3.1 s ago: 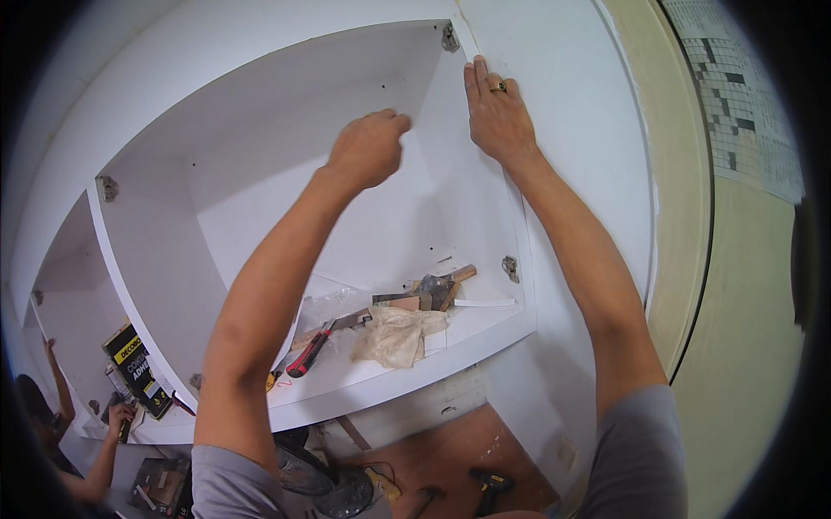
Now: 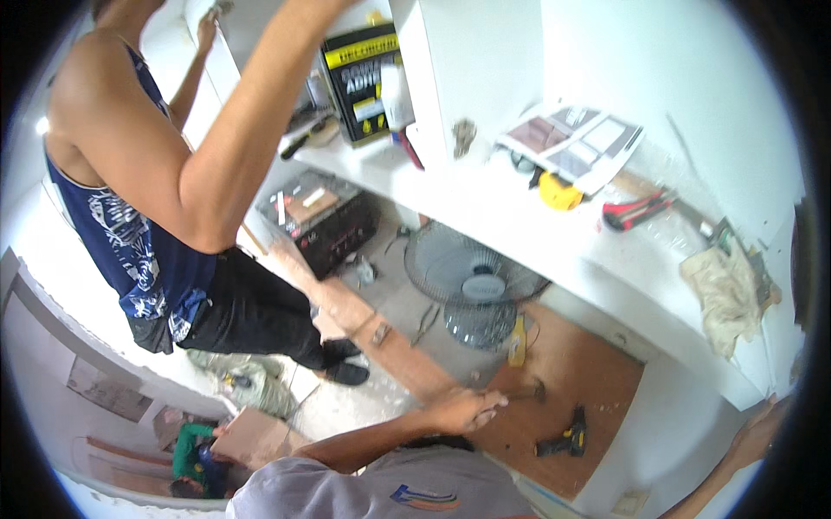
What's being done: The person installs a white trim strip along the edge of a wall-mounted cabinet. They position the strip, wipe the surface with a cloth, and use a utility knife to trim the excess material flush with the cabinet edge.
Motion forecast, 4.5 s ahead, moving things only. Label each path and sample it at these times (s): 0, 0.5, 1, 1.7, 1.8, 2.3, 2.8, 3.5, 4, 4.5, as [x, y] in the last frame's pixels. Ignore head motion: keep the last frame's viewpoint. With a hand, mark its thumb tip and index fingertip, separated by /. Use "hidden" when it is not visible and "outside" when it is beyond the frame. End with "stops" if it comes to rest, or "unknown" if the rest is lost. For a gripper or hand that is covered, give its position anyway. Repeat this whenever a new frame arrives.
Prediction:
red and black utility knife: [636, 210] [636, 210] [636, 210] [636, 210] [636, 210] [655, 208] [635, 141] hidden hidden hidden
left hand: [490, 415]/[502, 400] [481, 345]/[490, 333] [363, 227]/[362, 213] [606, 233]/[615, 203] [637, 236]/[645, 202] [644, 234]/[650, 196] [640, 173]/[642, 143] unknown

